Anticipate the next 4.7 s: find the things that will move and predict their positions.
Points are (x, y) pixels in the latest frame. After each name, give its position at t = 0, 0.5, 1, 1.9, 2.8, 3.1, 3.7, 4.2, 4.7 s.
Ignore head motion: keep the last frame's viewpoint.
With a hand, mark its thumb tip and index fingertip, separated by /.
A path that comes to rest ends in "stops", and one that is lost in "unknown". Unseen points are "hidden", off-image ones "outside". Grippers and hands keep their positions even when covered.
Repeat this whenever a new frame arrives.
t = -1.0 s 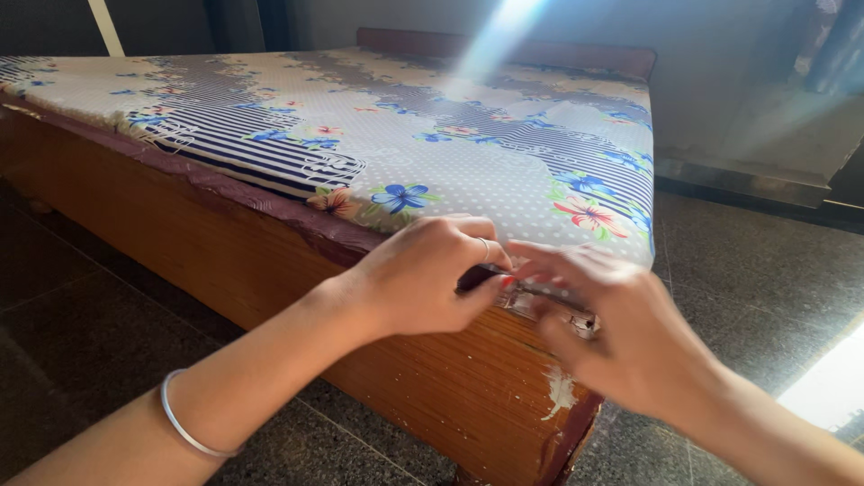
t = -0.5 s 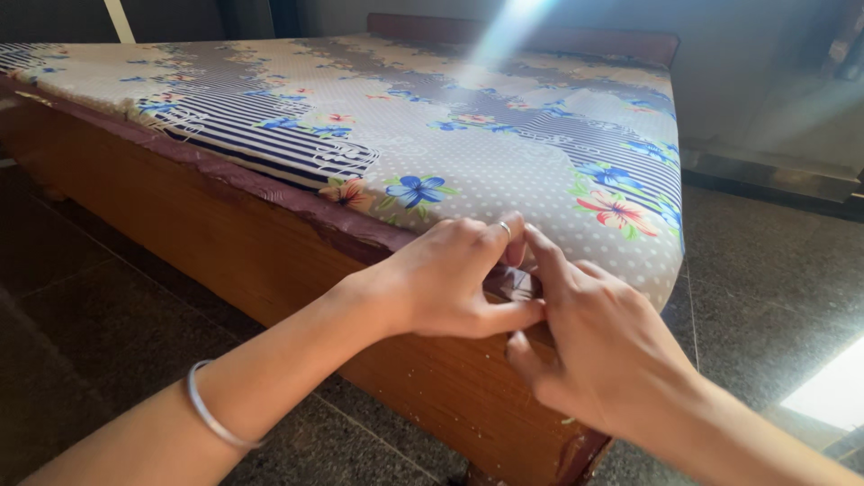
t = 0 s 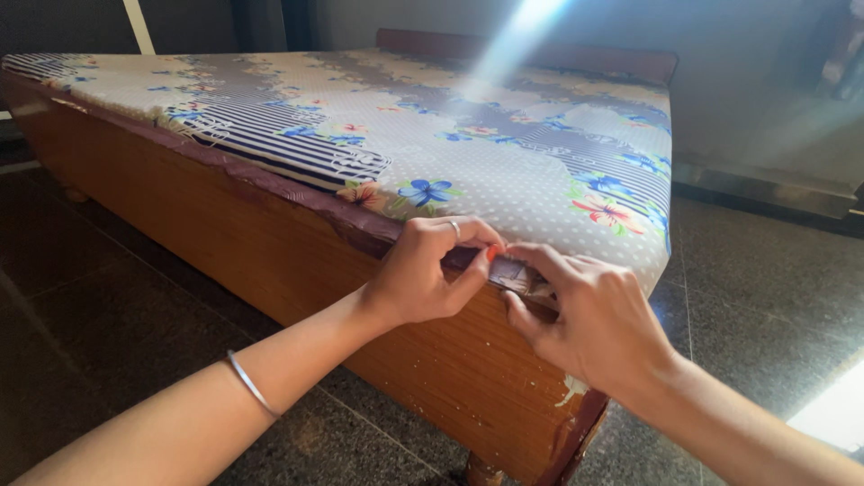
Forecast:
mattress with floral and striped sheet: (425, 124) (420, 118) (419, 123) (399, 120) (395, 120) stops
left hand: (483, 252)/(493, 244) (436, 246)/(437, 230) (454, 239)/(447, 233) (373, 212)/(373, 211) (290, 173)/(322, 176) (286, 186)/(299, 187) (317, 202)/(314, 201) (331, 179)/(319, 200) (332, 190)/(326, 190)
right hand: (511, 299)/(512, 245) (483, 306)/(489, 235) (447, 318)/(469, 249) (374, 278)/(399, 217) (363, 275)/(399, 225) (338, 276)/(371, 212) (321, 264)/(343, 206) (322, 252)/(349, 204) (315, 243)/(343, 198)

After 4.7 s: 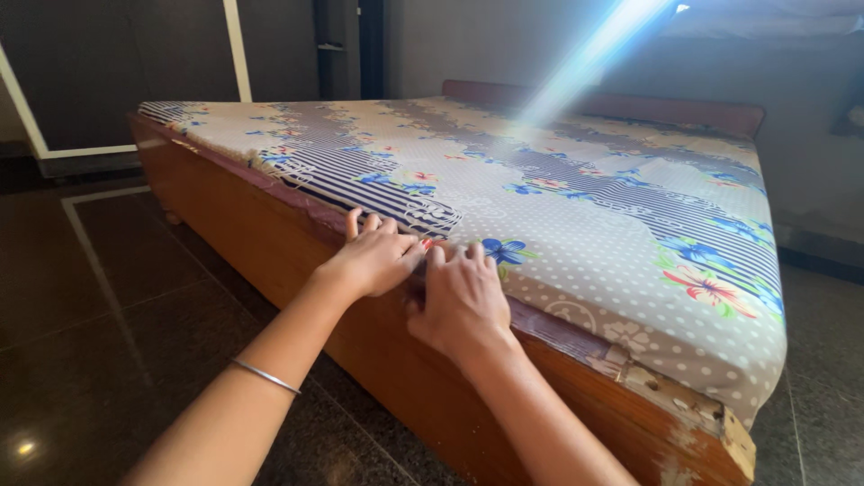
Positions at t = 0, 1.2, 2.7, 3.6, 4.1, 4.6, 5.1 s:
mattress with floral and striped sheet: (489, 177) (472, 168) (521, 146) (563, 182) (664, 192) (704, 184) (691, 186)
left hand: (422, 245)/(412, 243) (418, 240)/(399, 231) (498, 204)/(464, 184) (513, 257)/(478, 235) (690, 348)/(649, 272) (628, 363)/(655, 264) (629, 335)/(659, 269)
right hand: (409, 302)/(437, 256) (407, 305)/(440, 255) (517, 205)/(527, 191) (557, 244)/(585, 227) (708, 321)/(705, 268) (683, 353)/(683, 261) (649, 341)/(662, 265)

